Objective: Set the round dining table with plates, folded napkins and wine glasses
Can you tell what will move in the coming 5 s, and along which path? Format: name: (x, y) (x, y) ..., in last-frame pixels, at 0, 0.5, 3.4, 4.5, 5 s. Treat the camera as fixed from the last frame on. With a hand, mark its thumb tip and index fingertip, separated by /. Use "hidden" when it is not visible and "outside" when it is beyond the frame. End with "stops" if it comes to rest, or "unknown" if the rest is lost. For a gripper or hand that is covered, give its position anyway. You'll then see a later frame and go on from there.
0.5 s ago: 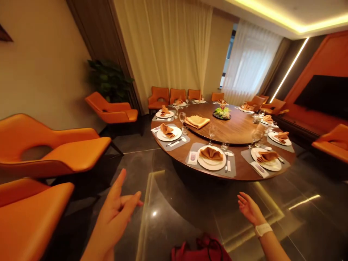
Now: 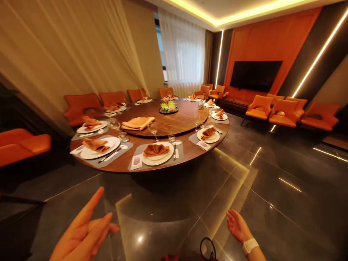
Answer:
orange armchair: hidden hidden hidden (214, 192) (234, 165)
left hand: (113, 210)/(99, 191) (150, 237)/(134, 206) unknown
right hand: (229, 210)/(230, 211) (244, 215)/(238, 206) outside (259, 177)/(257, 180) (262, 152)/(267, 150)

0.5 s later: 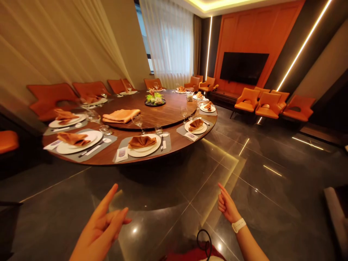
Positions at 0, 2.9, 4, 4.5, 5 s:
orange armchair: hidden hidden (200, 177) (220, 153) (223, 149)
right hand: (220, 191)/(218, 185) outside (238, 161)/(237, 164) (244, 140)/(249, 138) (243, 137)/(250, 133)

